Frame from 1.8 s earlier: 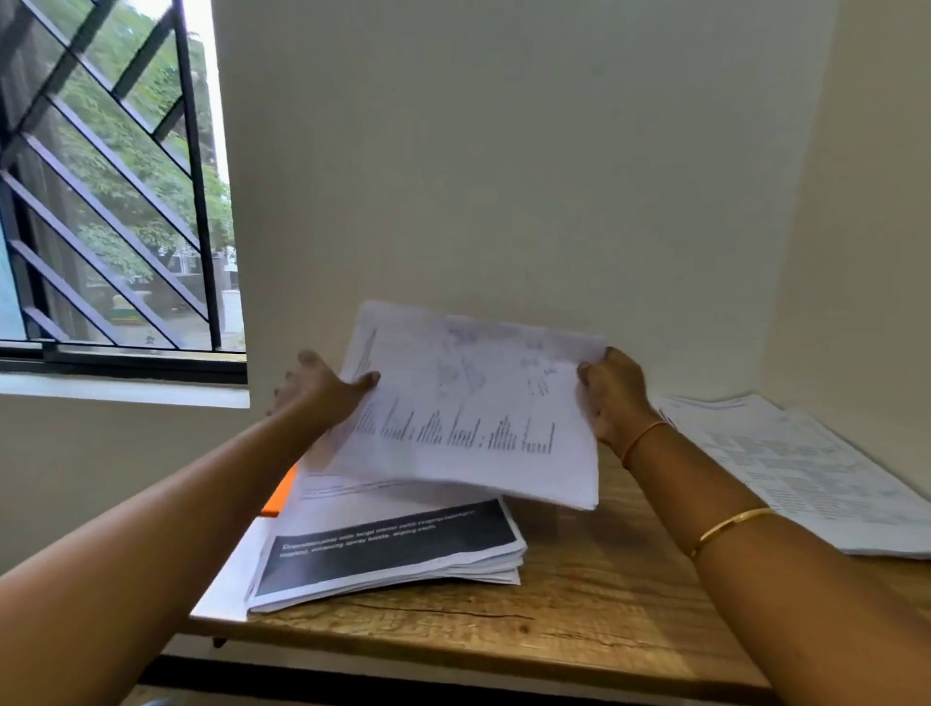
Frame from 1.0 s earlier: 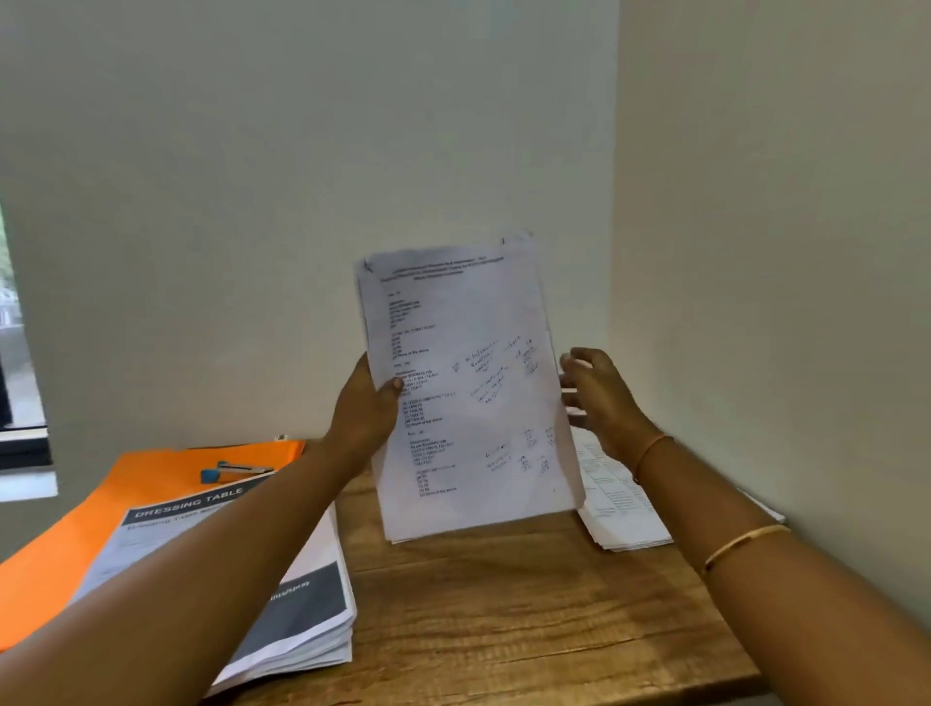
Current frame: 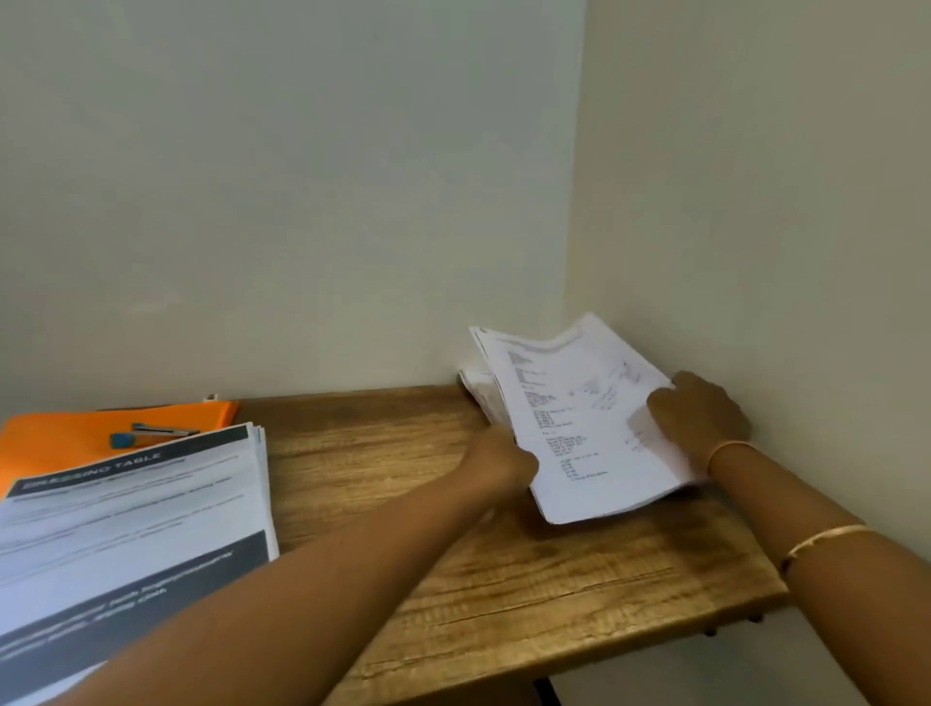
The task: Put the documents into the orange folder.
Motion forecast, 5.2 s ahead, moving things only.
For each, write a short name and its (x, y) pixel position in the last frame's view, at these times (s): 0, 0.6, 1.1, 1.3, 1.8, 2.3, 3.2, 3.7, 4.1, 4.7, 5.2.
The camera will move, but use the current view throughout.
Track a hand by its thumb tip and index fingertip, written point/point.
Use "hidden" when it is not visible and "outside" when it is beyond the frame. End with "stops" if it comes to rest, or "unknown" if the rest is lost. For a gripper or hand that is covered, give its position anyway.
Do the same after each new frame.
white printed papers with handwritten notes: (589, 422) (621, 468) (585, 447) stops
Dressing Table mirror cleaning sheet: (124, 539) (124, 539) (124, 539) (117, 560) (168, 535) (304, 306) (331, 349) (332, 337) (307, 313) (290, 305) (296, 322)
left hand: (527, 454)/(535, 436) (556, 501)/(563, 493) (220, 455)/(222, 427) (43, 522)/outside (112, 492)/(59, 447) (258, 320)/(245, 305) (286, 416)/(281, 398) (291, 413)/(282, 399) (283, 398)/(280, 388) (277, 390)/(269, 375) (284, 419)/(286, 399)
right hand: (664, 396)/(665, 399) (657, 439)/(674, 412) (379, 447)/(363, 449) (262, 471)/(262, 472) (311, 466)/(298, 455) (434, 302)/(424, 283) (426, 399)/(418, 387) (429, 404)/(422, 387) (427, 382)/(421, 366) (425, 376)/(419, 360) (429, 391)/(424, 373)

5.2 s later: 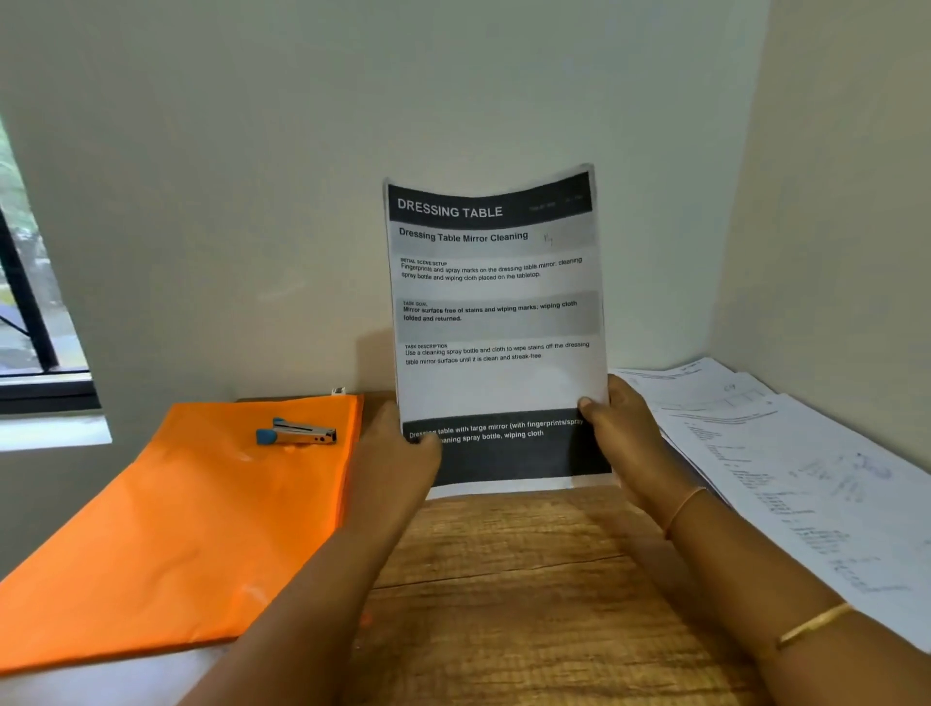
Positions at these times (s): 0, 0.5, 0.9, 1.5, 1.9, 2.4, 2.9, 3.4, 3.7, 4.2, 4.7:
Dressing Table mirror cleaning sheet: (498, 335) (464, 408) (463, 392) (543, 458) (530, 456) (559, 445) (572, 453) stops
Dressing Table nail polish sheet: hidden hidden (351, 404) (372, 396) (333, 378) (328, 366) (361, 387) (382, 384) (404, 393) (479, 439) (545, 447)
Dressing Table preparing makeup sheet: hidden hidden hidden hidden hidden hidden hidden hidden hidden (331, 381) (366, 381)
left hand: (424, 428)/(424, 405) (407, 452)/(410, 417) (363, 417)/(373, 408) (294, 399)/(307, 396) (257, 398)/(272, 400) (245, 391)/(257, 393) (282, 396)/(294, 397) (306, 401)/(315, 396) (321, 403)/(329, 406) (292, 400)/(305, 403) (273, 399)/(288, 402)
right hand: (583, 400)/(573, 377) (553, 423)/(554, 419) (551, 414)/(539, 419) (613, 439)/(603, 413) (607, 452)/(615, 413) (518, 484)/(536, 450) (511, 448)/(530, 425) (484, 420)/(482, 421) (511, 418)/(509, 429) (594, 417)/(584, 433) (615, 441)/(637, 415)

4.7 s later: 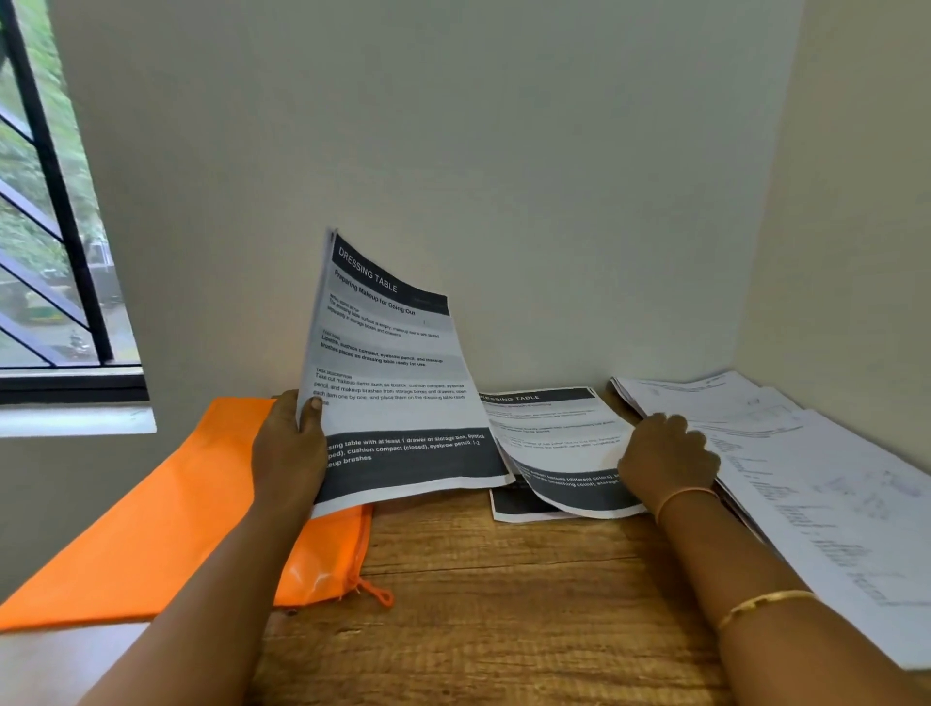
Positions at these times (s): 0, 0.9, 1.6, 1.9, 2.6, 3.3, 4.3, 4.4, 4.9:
Dressing Table nail polish sheet: (564, 448) (621, 439) (621, 439) (621, 439) hidden hidden hidden hidden hidden
Dressing Table preparing makeup sheet: (396, 378) (407, 373) (464, 386) (569, 437) (580, 443) (518, 487) (518, 487) (518, 487) hidden
Dressing Table spray cleaning sheet: hidden hidden (358, 362) (408, 369) (378, 364) (456, 384) (572, 442) (571, 443) (585, 440)
left hand: (310, 392)/(322, 397) (322, 393)/(332, 390) (354, 398)/(356, 394) (323, 393)/(328, 389) (290, 387)/(293, 388) (357, 399)/(352, 394) (303, 394)/(299, 394) stops
right hand: (634, 448)/(658, 424) (538, 388)/(529, 404) (552, 424)/(551, 436) (639, 438)/(636, 439) (534, 480)/(561, 456) (515, 434)/(525, 441) (645, 445)/(658, 432) (635, 445)/(680, 407) (523, 482)/(551, 456)

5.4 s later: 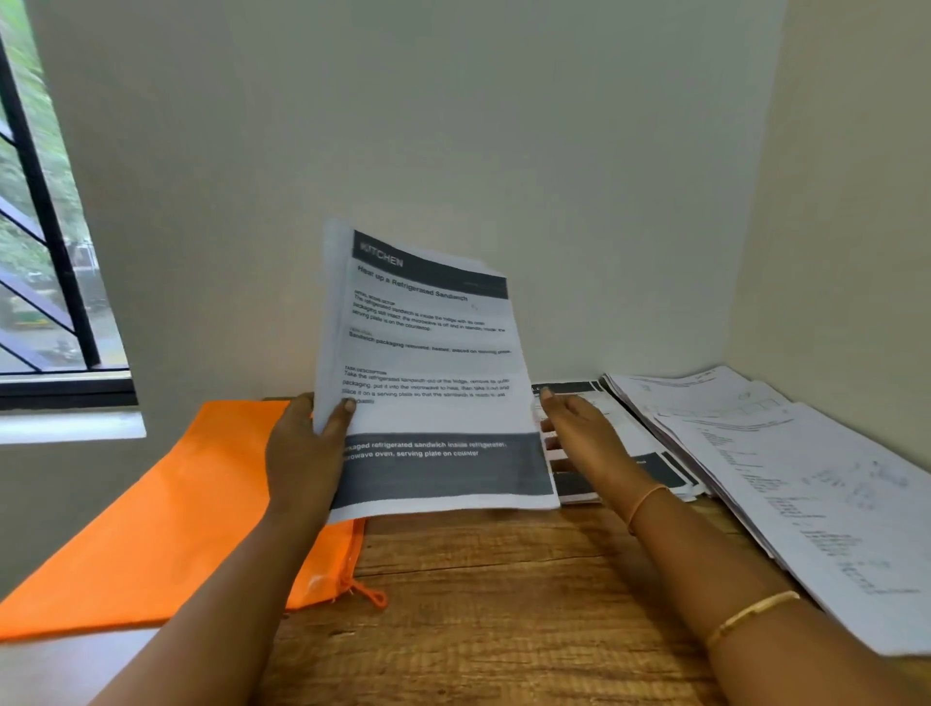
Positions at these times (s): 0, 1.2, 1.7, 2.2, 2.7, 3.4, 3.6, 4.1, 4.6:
Kitchen refrigerated sandwich sheet: (436, 371) (515, 428) (467, 482) (451, 527) (484, 569) stops
3646 spray bottle refill sheet: hidden (319, 359) (233, 346) (239, 363) (390, 366) (476, 412) (509, 410) (552, 399) (548, 472)
3782 egg rack sheet: hidden (199, 310) (74, 312) (78, 341) (277, 311) (358, 336) (368, 354) (369, 352) (286, 361)
left hand: (344, 392)/(341, 393) (236, 388)/(252, 408) (163, 400)/(191, 420) (173, 412)/(195, 432) (290, 377)/(287, 384) (329, 389)/(348, 396) (304, 387)/(321, 403) (291, 384)/(306, 405) (214, 410)/(224, 409)
right hand: (543, 387)/(534, 400) (591, 436)/(582, 442) (545, 459)/(541, 464) (530, 477)/(531, 465) (539, 378)/(530, 400) (569, 396)/(560, 406) (610, 403)/(591, 398) (641, 402)/(631, 403) (618, 412)/(614, 408)

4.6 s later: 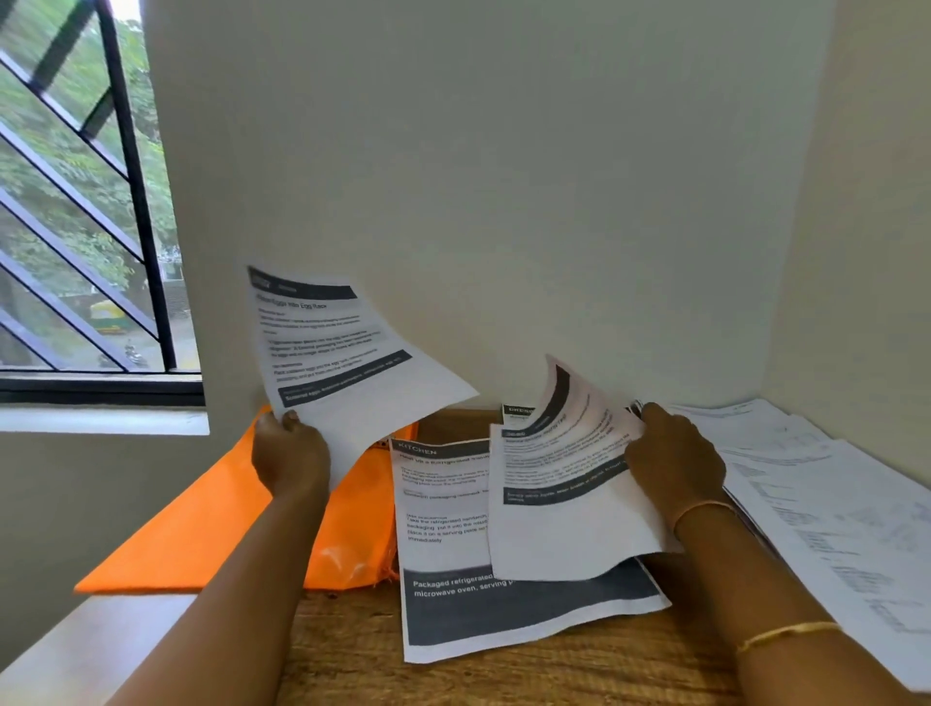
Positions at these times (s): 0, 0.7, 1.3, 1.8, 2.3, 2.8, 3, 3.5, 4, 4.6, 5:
Dressing Table spray cleaning sheet: (516, 413) (516, 413) (516, 413) (516, 413) (516, 413) (516, 413) (516, 413) (516, 413) (516, 413) (516, 413) (594, 462)
3646 spray bottle refill sheet: (575, 480) (630, 449) (531, 511) (495, 529) (517, 586) (517, 586) hidden hidden hidden hidden hidden
3782 egg rack sheet: (342, 371) (352, 371) (363, 363) (394, 378) (494, 405) (500, 482) (497, 519) (482, 521) (457, 495) (396, 488) (402, 487)
left hand: (281, 411)/(287, 411) (291, 413)/(303, 416) (300, 403)/(303, 401) (326, 409)/(329, 403) (409, 411)/(419, 407) (373, 431)/(365, 443) (398, 464)/(370, 469) (422, 483)/(424, 471) (404, 446)/(404, 441) (331, 445)/(346, 438) (335, 445)/(352, 438)
right hand: (647, 435)/(642, 431) (709, 411)/(706, 405) (606, 460)/(600, 459) (566, 479)/(572, 474) (563, 429)/(556, 419) (579, 463)/(573, 464) (563, 488)/(570, 488) (536, 492)/(546, 475) (559, 457)/(572, 444) (500, 516)/(497, 475) (509, 500)/(503, 498)

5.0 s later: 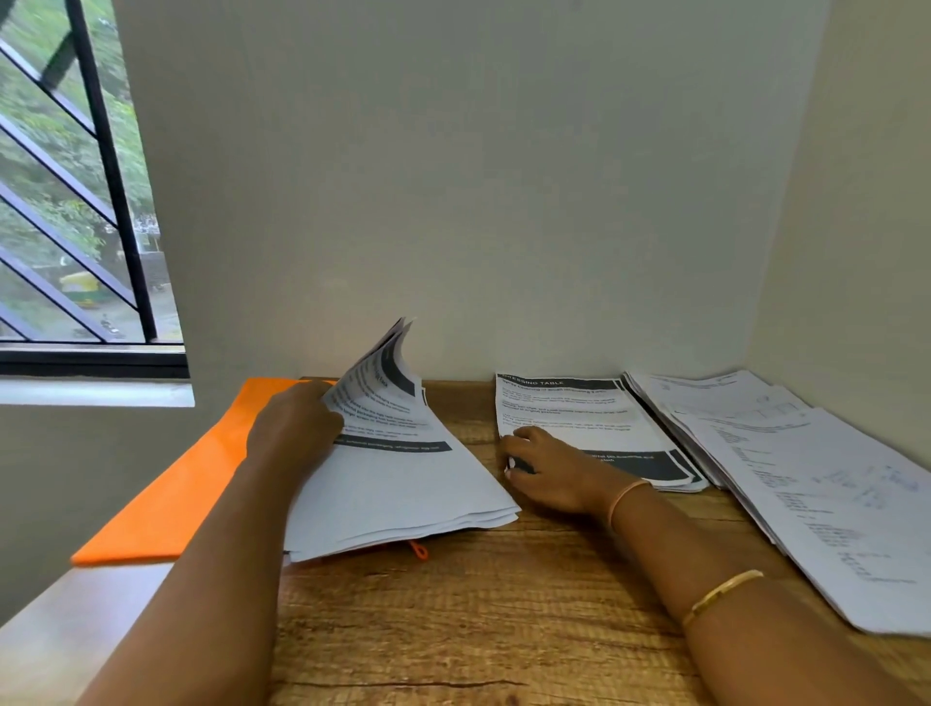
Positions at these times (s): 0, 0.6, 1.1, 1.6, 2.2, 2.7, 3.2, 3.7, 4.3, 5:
Dressing Table spray cleaning sheet: (585, 426) (595, 420) (500, 436) (457, 453) (526, 375) (545, 329) (540, 327) (532, 358) (527, 419) (505, 439)
3782 egg rack sheet: (393, 454) (427, 463) (418, 498) (453, 556) hidden hidden hidden hidden hidden hidden
left hand: (325, 413)/(342, 406) (371, 423)/(363, 414) (386, 398)/(399, 415) (399, 438)/(398, 411) (456, 367)/(442, 333) (472, 379)/(470, 352) (466, 375)/(461, 346) (468, 396)/(463, 367) (477, 431)/(459, 401) (475, 467)/(485, 448)
right hand: (500, 466)/(494, 465) (563, 409)/(563, 345) (447, 459)/(426, 381) (465, 410)/(470, 359) (610, 377)/(604, 354) (614, 374)/(614, 366) (616, 382)/(613, 376) (605, 408)/(600, 385) (607, 427)/(606, 408) (549, 487)/(552, 465)

